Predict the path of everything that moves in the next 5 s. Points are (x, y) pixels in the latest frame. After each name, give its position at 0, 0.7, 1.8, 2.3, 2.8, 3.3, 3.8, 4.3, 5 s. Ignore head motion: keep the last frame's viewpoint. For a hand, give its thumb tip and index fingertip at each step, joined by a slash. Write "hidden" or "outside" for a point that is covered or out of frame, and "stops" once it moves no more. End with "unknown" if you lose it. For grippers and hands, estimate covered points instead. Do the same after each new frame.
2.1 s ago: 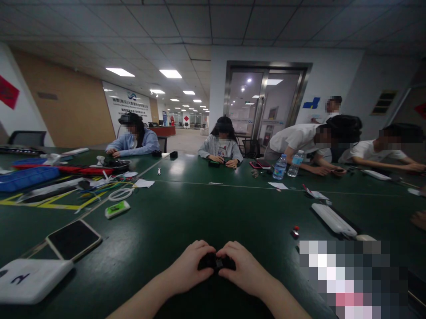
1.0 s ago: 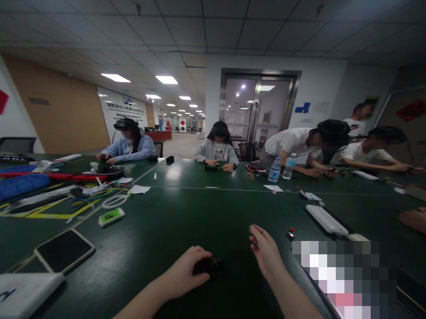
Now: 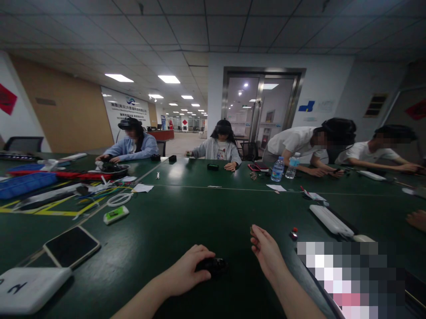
small black device: (211, 265) (210, 265) (210, 265) (211, 265) (211, 265) (207, 260) (135, 228) (132, 227) (132, 227)
tiny dark gray card: (252, 230) (251, 230) (249, 230) (226, 246) (219, 266) (212, 261) hidden hidden hidden
left hand: (208, 278)/(217, 259) (208, 278)/(217, 259) (209, 276)/(217, 258) (208, 277)/(217, 260) (209, 278)/(217, 260) (201, 270)/(211, 255) (138, 229)/(134, 227) (131, 228)/(133, 223) (132, 228)/(132, 222)
right hand: (254, 225)/(252, 227) (253, 226)/(252, 227) (251, 225)/(249, 226) (227, 250)/(226, 245) (219, 274)/(214, 267) (220, 274)/(214, 260) (239, 243)/(235, 238) stops

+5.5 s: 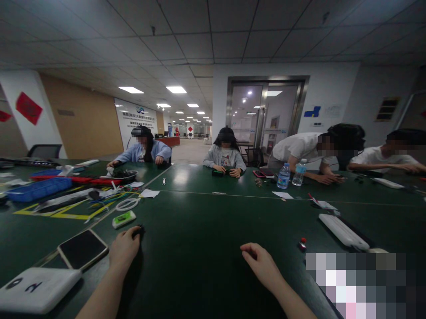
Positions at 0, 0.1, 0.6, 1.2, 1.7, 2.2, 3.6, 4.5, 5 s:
small black device: (138, 232) (138, 232) (137, 233) (136, 232) (136, 232) (135, 232) (220, 281) (217, 279) (217, 279)
tiny dark gray card: hidden hidden hidden hidden hidden hidden (226, 283) (258, 238) (258, 238)
left hand: (137, 233)/(138, 228) (136, 233)/(137, 228) (136, 233)/(136, 228) (136, 233)/(136, 228) (136, 233)/(136, 228) (135, 233)/(128, 231) (217, 295)/(226, 282) (216, 294)/(226, 275) (214, 294)/(225, 275)
right hand: (245, 254)/(240, 250) (245, 253)/(240, 249) (245, 254)/(240, 250) (245, 254)/(240, 250) (245, 255)/(240, 250) (245, 255)/(240, 250) (231, 298)/(225, 281) (257, 233)/(260, 234) (257, 232)/(260, 234)

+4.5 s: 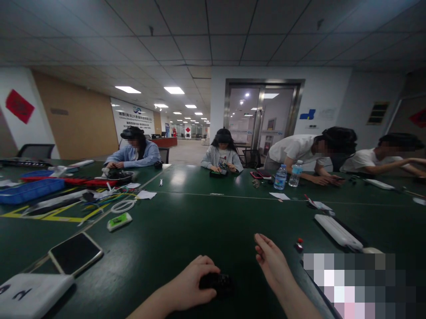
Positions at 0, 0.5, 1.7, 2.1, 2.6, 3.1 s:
tiny dark gray card: (256, 239) (256, 239) (252, 239) (240, 241) (222, 281) (221, 283)
right hand: (255, 234)/(257, 235) (254, 233)/(257, 235) (252, 236)/(253, 236) (240, 246)/(241, 241) (224, 293)/(220, 284) (222, 295)/(220, 287)

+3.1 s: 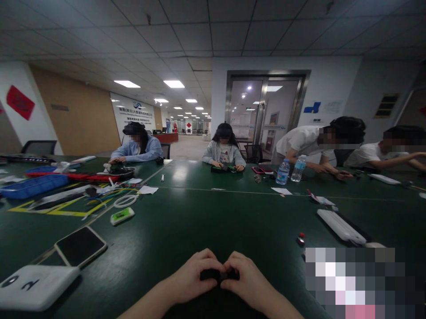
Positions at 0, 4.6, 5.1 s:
small black device: (214, 275) (132, 229) (132, 229)
left hand: (214, 286)/(226, 275) (131, 230)/(129, 225) unknown
right hand: (224, 287)/(222, 280) (240, 259)/(236, 257) (239, 259)/(235, 257)

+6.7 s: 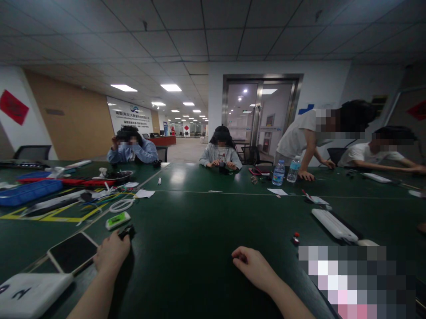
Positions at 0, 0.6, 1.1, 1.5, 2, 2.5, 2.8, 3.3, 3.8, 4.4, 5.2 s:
small black device: (126, 233) (126, 233) (127, 233) (127, 233) (127, 233) (126, 233) (127, 233) (166, 235) (215, 274) (211, 272) (210, 272)
tiny dark gray card: hidden hidden hidden hidden hidden hidden hidden hidden (219, 274) (252, 231) (251, 235)
left hand: (128, 233)/(118, 232) (129, 235)/(121, 237) (131, 235)/(123, 235) (130, 235)/(122, 235) (131, 234)/(122, 234) (131, 233)/(122, 234) (130, 233)/(121, 234) (167, 241)/(166, 233) (211, 286)/(220, 268) (210, 286)/(219, 265) (210, 286)/(219, 263)
right hand: (235, 261)/(231, 259) (235, 261)/(231, 258) (235, 261)/(231, 258) (235, 261)/(231, 258) (235, 261)/(231, 258) (235, 261)/(231, 258) (235, 261)/(231, 258) (234, 260)/(231, 257) (222, 288)/(217, 274) (251, 229)/(252, 228) (252, 230)/(252, 232)

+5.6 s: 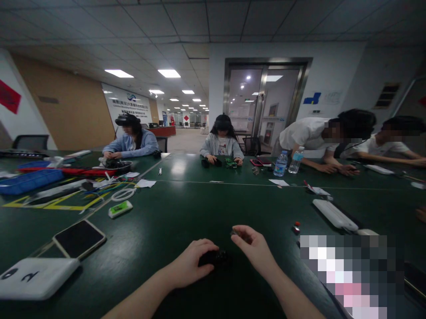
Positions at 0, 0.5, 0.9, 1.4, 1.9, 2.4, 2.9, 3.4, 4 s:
small black device: (213, 258) (213, 258) (212, 259) (213, 251) (157, 219) (136, 219) stops
tiny dark gray card: (233, 232) (221, 258) (220, 260) hidden hidden hidden hidden hidden hidden
left hand: (211, 270)/(220, 251) (211, 269)/(218, 256) (212, 269)/(219, 260) (206, 262)/(218, 256) (156, 221)/(160, 215) (133, 221)/(132, 215) (133, 221)/(132, 216) (133, 222)/(124, 218) (133, 222)/(126, 222)
right hand: (233, 237)/(231, 230) (222, 265)/(218, 259) (221, 268)/(217, 261) (224, 258)/(221, 251) (228, 251)/(224, 249) (234, 246)/(230, 245) stops

